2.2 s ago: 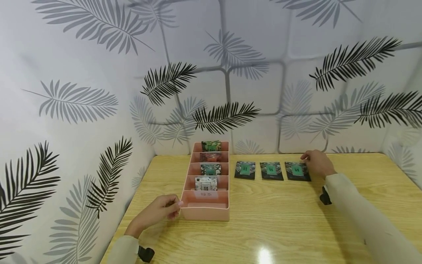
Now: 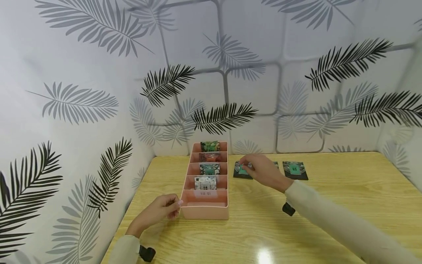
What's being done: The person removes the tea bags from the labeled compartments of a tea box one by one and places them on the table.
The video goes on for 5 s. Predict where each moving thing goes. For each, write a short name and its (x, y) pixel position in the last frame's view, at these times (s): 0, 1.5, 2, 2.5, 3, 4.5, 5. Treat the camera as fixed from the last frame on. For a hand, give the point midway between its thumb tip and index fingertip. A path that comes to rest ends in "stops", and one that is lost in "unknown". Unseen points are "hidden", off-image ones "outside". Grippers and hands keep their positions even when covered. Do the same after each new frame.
white tea bag: (205, 183) (204, 183) (199, 183) (199, 184) (199, 184) (212, 172) (224, 168)
right hand: (239, 164) (215, 179) (208, 174) (204, 176) (205, 178) (220, 162) (231, 159)

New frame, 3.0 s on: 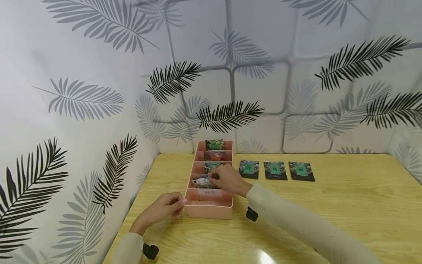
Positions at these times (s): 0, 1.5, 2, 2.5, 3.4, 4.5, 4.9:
white tea bag: (204, 183) (217, 171) (229, 168) (242, 167) (270, 167) (305, 167) (318, 167)
right hand: (210, 177) (225, 161) (237, 158) (248, 158) (275, 158) (308, 155) (321, 155)

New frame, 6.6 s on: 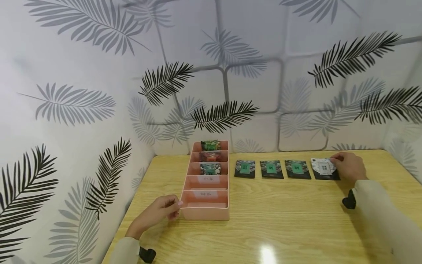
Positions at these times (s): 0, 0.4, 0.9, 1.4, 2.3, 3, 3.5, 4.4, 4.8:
right hand: (322, 157) (323, 158) (327, 156) (321, 152) (292, 147) (268, 149) (247, 153) (219, 162) (217, 164)

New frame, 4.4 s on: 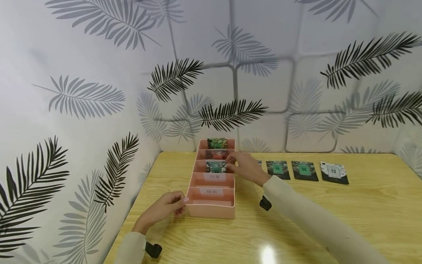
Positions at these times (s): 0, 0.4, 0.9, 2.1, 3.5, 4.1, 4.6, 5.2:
teal floral tea bag: (216, 167) (216, 167) (213, 167) (221, 159) (253, 170) (254, 186) (254, 190) (252, 192)
right hand: (226, 161) (223, 162) (220, 162) (230, 148) (260, 159) (260, 173) (260, 177) (258, 178)

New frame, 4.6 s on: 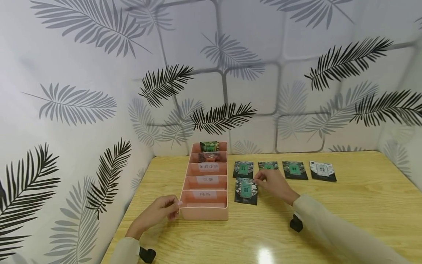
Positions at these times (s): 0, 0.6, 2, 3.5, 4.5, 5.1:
right hand: (252, 177) (250, 179) (239, 161) (217, 154) (215, 153) (219, 146)

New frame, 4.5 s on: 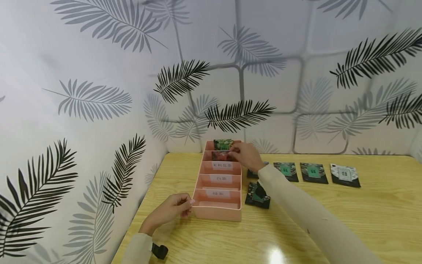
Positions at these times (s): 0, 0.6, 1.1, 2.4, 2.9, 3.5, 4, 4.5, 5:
red tea bag: (222, 156) (225, 151) (230, 150) (257, 161) (267, 168) (279, 178) (290, 191) (293, 199) (294, 199)
right hand: (228, 152) (233, 144) (239, 143) (264, 152) (273, 159) (284, 167) (294, 179) (297, 185) (298, 185)

